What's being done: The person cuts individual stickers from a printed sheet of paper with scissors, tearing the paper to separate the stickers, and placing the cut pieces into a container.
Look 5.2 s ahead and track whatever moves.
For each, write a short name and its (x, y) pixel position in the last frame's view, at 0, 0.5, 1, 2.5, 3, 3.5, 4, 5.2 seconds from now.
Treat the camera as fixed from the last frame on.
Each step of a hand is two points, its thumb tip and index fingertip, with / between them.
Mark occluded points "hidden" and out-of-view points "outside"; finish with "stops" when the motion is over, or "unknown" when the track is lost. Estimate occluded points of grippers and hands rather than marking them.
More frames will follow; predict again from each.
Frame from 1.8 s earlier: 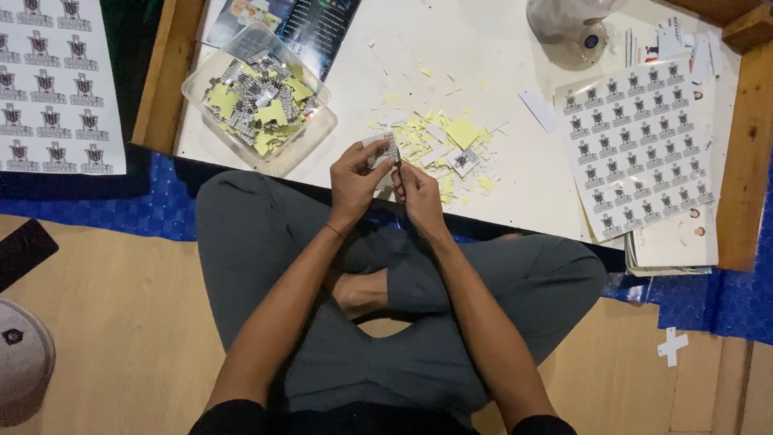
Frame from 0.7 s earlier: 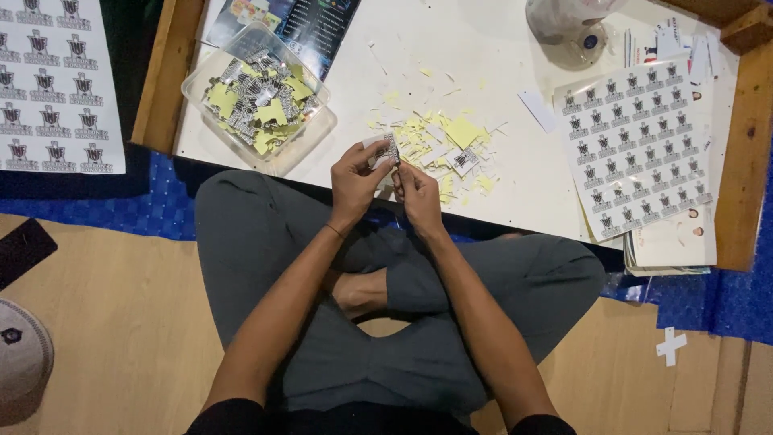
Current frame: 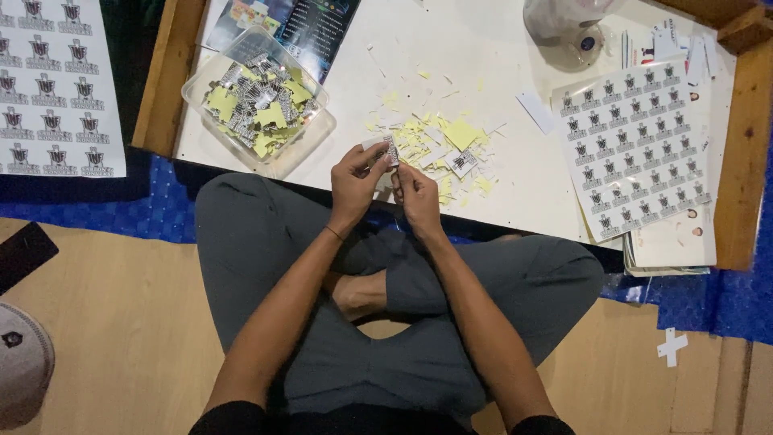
small black scissors: (397, 169) (404, 162) (404, 163) (416, 163) (398, 167) stops
left hand: (385, 159)/(382, 142) (396, 167)/(395, 151) (396, 169)/(394, 152) (384, 163)/(381, 153) (382, 155)/(378, 143) stops
right hand: (405, 169)/(393, 159) (407, 161)/(398, 154) (407, 162)/(399, 153) (401, 161)/(401, 169) (403, 161)/(390, 157) (402, 160)/(385, 174) (401, 155)/(386, 178) (403, 159)/(389, 181)

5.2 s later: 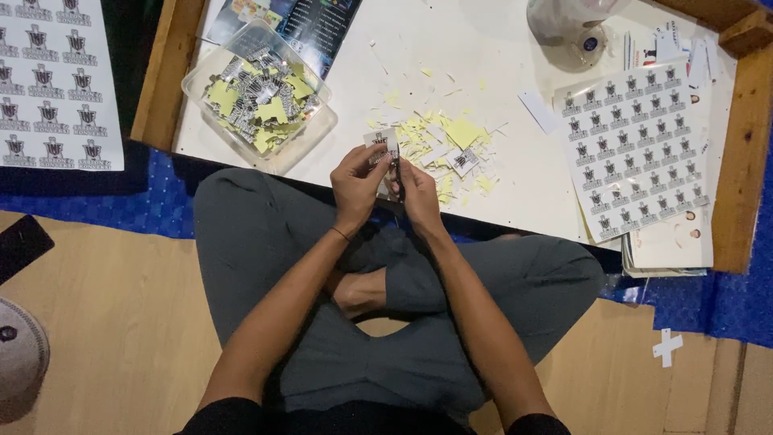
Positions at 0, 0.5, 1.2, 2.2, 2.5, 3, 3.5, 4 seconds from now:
small black scissors: (399, 169) (397, 168) (404, 165) (419, 157) (425, 156) (398, 164) stops
small printed sticker piece: (382, 145) (383, 144) (390, 152) (393, 149) (399, 146) (382, 135) stops
left hand: (389, 158)/(383, 143) (390, 158)/(385, 144) (396, 165)/(390, 150) (395, 164)/(395, 141) (396, 163)/(393, 159) stops
right hand: (405, 158)/(390, 180) (402, 157)/(386, 172) (410, 157)/(397, 177) (407, 155)/(405, 167) (411, 154)/(409, 164) (406, 156)/(396, 185) (404, 158)/(392, 183) (405, 156)/(391, 177)

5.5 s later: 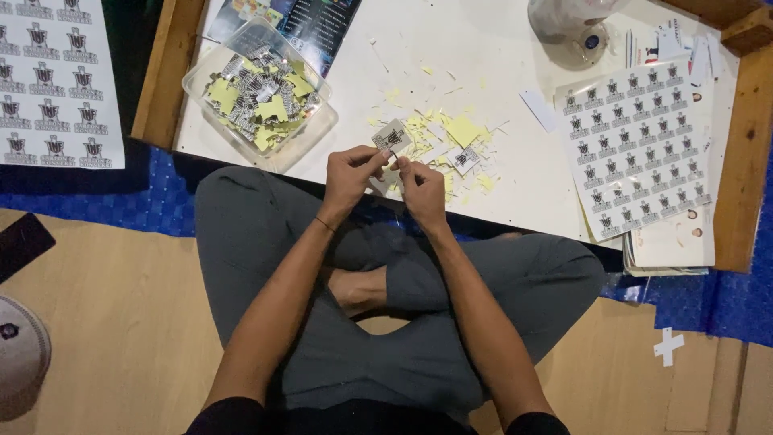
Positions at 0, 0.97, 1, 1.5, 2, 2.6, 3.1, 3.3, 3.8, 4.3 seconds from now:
right hand: (402, 157)/(390, 177) (404, 159)/(392, 174) (405, 159)/(392, 173) (404, 155)/(394, 177) (402, 155)/(397, 184) (403, 155)/(394, 179) (404, 157)/(393, 169) (405, 156)/(394, 168) (404, 156)/(394, 170) (397, 158)/(394, 161)

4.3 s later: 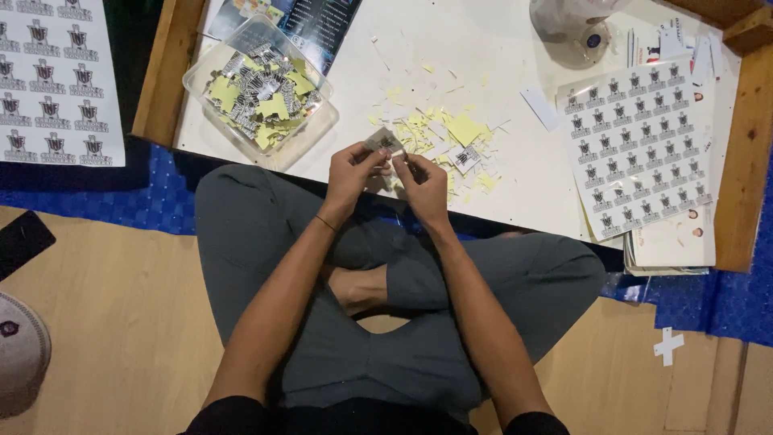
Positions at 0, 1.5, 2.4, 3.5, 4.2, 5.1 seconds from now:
left hand: (386, 149)/(383, 158) (387, 156)/(383, 149) (390, 156)/(387, 151) (388, 154)/(383, 143) stops
right hand: (397, 158)/(395, 161) (412, 152)/(404, 183) (406, 153)/(409, 190) (403, 158)/(401, 156) (408, 156)/(399, 162) (406, 154)/(405, 187)

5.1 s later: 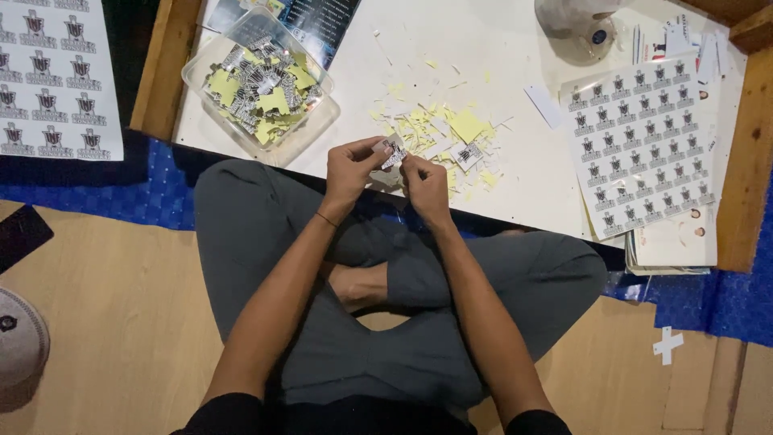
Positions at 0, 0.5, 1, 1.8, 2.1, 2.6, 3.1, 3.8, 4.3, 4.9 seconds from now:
right hand: (407, 151)/(406, 185) (406, 151)/(405, 186) (405, 150)/(403, 186) (407, 153)/(403, 186) (406, 155)/(404, 187) (407, 154)/(404, 185) (408, 152)/(405, 185) (405, 151)/(403, 184) (406, 150)/(403, 184) (397, 154)/(398, 161)

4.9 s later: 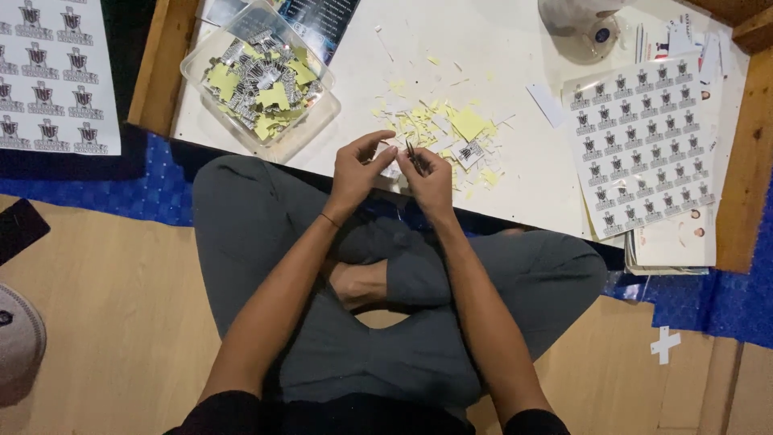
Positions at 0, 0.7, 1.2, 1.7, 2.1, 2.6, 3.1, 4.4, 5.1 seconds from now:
small printed sticker piece: (390, 155) (383, 142) (382, 142) (384, 141) (385, 141) (385, 141) (387, 148) (392, 136) (391, 138)
left hand: (394, 152)/(392, 136) (388, 146)/(385, 151) stops
right hand: (398, 153)/(399, 159) (413, 150)/(397, 162) (402, 149)/(401, 181) (406, 147)/(396, 174) (405, 147)/(398, 177) (405, 147)/(397, 174) (398, 158)/(396, 163) (400, 152)/(405, 186) (399, 152)/(407, 190)

